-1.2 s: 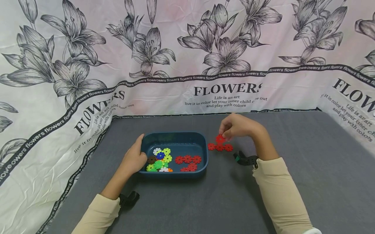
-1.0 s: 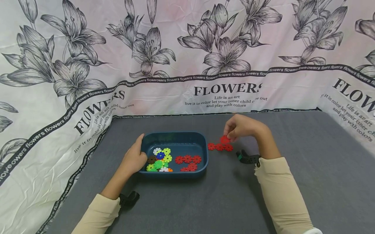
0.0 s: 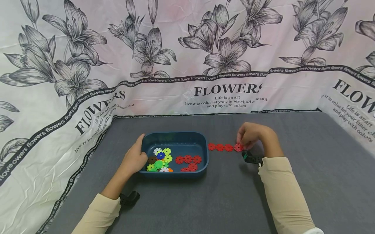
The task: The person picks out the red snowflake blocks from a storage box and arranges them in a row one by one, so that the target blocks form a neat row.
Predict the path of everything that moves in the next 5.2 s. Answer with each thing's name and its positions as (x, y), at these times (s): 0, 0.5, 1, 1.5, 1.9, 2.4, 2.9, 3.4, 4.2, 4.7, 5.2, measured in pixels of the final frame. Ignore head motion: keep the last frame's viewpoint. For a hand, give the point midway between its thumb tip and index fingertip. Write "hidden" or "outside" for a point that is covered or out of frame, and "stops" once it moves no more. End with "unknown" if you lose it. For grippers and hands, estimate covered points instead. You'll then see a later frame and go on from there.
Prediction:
right hand: (243, 144) (244, 144) (231, 134) (186, 156) (182, 169) (191, 167) (196, 166) (195, 162) (188, 155) (185, 154) (185, 148)

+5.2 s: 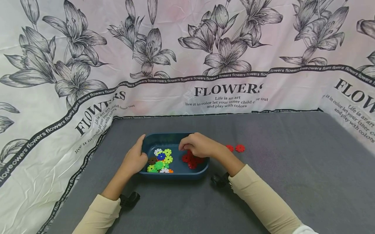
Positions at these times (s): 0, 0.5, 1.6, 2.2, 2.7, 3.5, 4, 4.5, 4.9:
red snowflake block: (190, 151) (190, 148) (196, 145) (213, 143) (236, 133) (251, 147) stops
right hand: (185, 149) (189, 145) (202, 143) (220, 140) (240, 131) (256, 143) (257, 142) (248, 137) (240, 137)

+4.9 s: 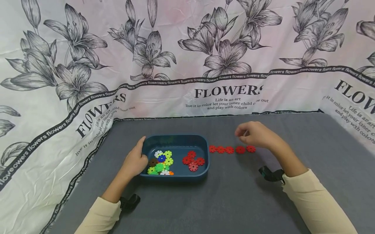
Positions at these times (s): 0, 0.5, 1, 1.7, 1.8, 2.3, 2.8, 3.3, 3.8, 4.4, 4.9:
right hand: (240, 138) (215, 144) (194, 163) (190, 171) (191, 171) (196, 171) (187, 169) (185, 165) stops

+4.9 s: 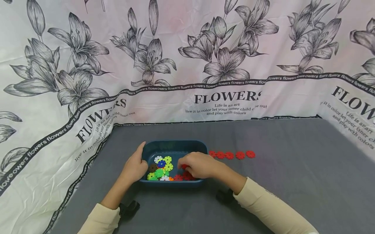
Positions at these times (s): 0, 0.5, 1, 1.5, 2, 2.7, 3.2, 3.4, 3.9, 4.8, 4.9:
red snowflake block: (184, 166) (184, 166) (184, 165) (191, 164) (211, 150) (220, 144) (238, 147) (246, 148) (260, 153) stops
right hand: (185, 169) (185, 168) (184, 167) (193, 166) (214, 151) (223, 144) (240, 145) (249, 146) (262, 150) (252, 145) (246, 146)

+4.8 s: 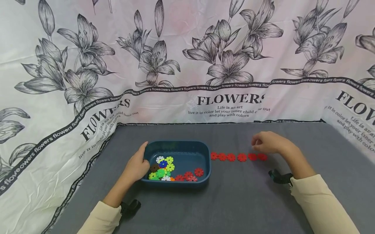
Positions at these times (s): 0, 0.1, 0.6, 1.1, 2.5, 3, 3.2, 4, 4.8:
right hand: (254, 147) (249, 148) (207, 164) (187, 180) (184, 185) (194, 178) (198, 173) (196, 177) (195, 173)

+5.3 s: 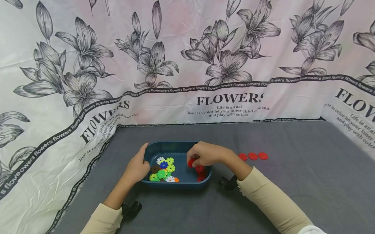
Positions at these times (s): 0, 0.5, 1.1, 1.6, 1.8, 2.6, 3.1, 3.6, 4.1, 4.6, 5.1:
red snowflake block: (192, 162) (194, 157) (222, 148) (244, 154) (254, 153) (275, 155) stops
right hand: (193, 166) (196, 159) (223, 147) (247, 152) (256, 152) (274, 153) (270, 152) (236, 157) (216, 157) (206, 160) (198, 176)

